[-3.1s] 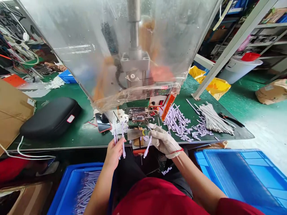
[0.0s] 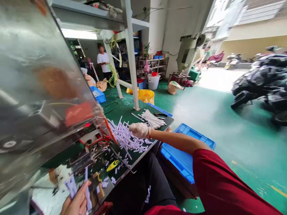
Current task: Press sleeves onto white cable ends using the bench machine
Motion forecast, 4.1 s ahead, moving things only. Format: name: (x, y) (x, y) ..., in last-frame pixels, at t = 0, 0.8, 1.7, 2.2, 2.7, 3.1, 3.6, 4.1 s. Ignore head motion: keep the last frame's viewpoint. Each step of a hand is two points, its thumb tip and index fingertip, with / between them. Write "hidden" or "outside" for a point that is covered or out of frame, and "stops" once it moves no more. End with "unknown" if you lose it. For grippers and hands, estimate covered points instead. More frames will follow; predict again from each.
bunch of lavender sleeved cables: hidden outside outside outside (72, 203) outside outside outside
lavender sleeved cable: hidden (97, 181) (88, 184) (90, 185) (82, 191) hidden hidden hidden
lavender sleeved cable: hidden hidden hidden hidden (131, 130) (95, 188) (93, 185) (85, 190)
right hand: (135, 132)/(133, 132) (86, 174)/(92, 178) (75, 194)/(87, 193) (132, 126)/(133, 125) (129, 131)/(130, 131) (86, 179)/(94, 182) (86, 173)/(92, 177) (80, 181)/(87, 184)

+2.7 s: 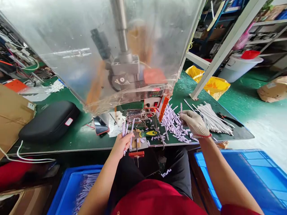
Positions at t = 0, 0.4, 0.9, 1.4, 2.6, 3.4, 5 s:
bunch of lavender sleeved cables: (126, 136) (114, 141) (112, 144) (121, 140) (125, 134) (111, 144) hidden
lavender sleeved cable: (182, 115) (139, 138) (137, 135) (136, 135) (132, 135) hidden hidden
lavender sleeved cable: hidden hidden hidden hidden (175, 137) (136, 133) hidden
left hand: (134, 132)/(133, 136) (121, 137)/(122, 143) (119, 140)/(120, 147) (130, 142)/(127, 151) (135, 130)/(134, 135) (119, 139)/(120, 145) unknown
right hand: (180, 115)/(179, 116) (135, 129)/(139, 134) (135, 125)/(137, 130) (136, 128)/(137, 132) (171, 130)/(173, 135) (135, 128)/(135, 135) (170, 128)/(168, 131)

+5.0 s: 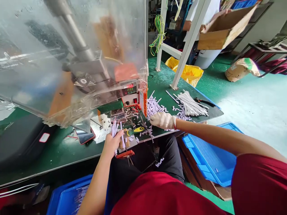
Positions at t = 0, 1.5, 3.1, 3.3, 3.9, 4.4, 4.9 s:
bunch of lavender sleeved cables: hidden (95, 151) (101, 146) (100, 149) (94, 153) (95, 153) (99, 152)
lavender sleeved cable: hidden (123, 136) (109, 144) hidden hidden hidden hidden
right hand: (155, 121)/(154, 124) (120, 126)/(123, 129) (154, 113)/(151, 114) (154, 112)/(151, 113) (119, 128)/(123, 133) (119, 126)/(122, 131) (113, 133)/(118, 136)

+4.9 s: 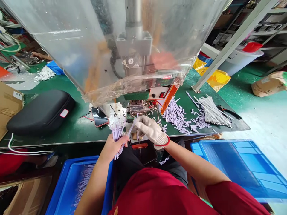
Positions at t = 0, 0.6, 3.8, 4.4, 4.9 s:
bunch of lavender sleeved cables: (117, 137) (124, 133) hidden hidden hidden
small bunch of silvery clips: hidden hidden (134, 155) (186, 147) (186, 145)
left hand: (129, 135)/(127, 142) (133, 128)/(132, 127) (141, 154)/(136, 155) (194, 151)/(189, 152) (192, 147)/(188, 148)
right hand: (135, 122)/(137, 126) (179, 118)/(176, 116) (168, 102)/(168, 100) (214, 114)/(208, 113) (201, 104)/(201, 101)

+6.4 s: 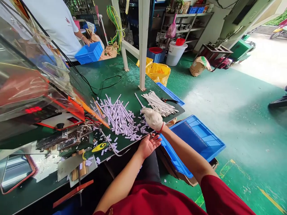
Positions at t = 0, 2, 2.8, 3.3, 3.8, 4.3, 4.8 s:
pile of lavender cables and sleeves: (117, 118) (114, 113) (126, 123) (124, 122) stops
small bunch of silvery clips: (152, 135) (107, 169) (104, 180) (105, 180) (106, 181) (106, 180) (92, 198)
left hand: (149, 134)/(153, 135) (112, 167)/(109, 166) (107, 178)/(108, 176) unknown
right hand: (145, 114)/(140, 113) (107, 123)/(108, 118) (115, 110)/(114, 111) (103, 108)/(103, 107) unknown

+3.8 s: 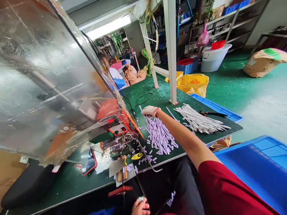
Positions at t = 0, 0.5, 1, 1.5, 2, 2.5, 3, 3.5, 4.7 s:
lavender sleeved cable: hidden hidden hidden hidden hidden (115, 214) (117, 166) stops
small bunch of silvery clips: (141, 199) (141, 196) (133, 205) (127, 201) (126, 197) (106, 179) (95, 187) (100, 186) hidden
left hand: (144, 195)/(144, 193) (146, 199)/(146, 198) (135, 214)/(141, 204) (129, 209)/(138, 203) (127, 203)/(136, 197) (111, 185)/(112, 189) (97, 187)/(104, 185) (103, 186)/(109, 187) (116, 160)/(117, 163)

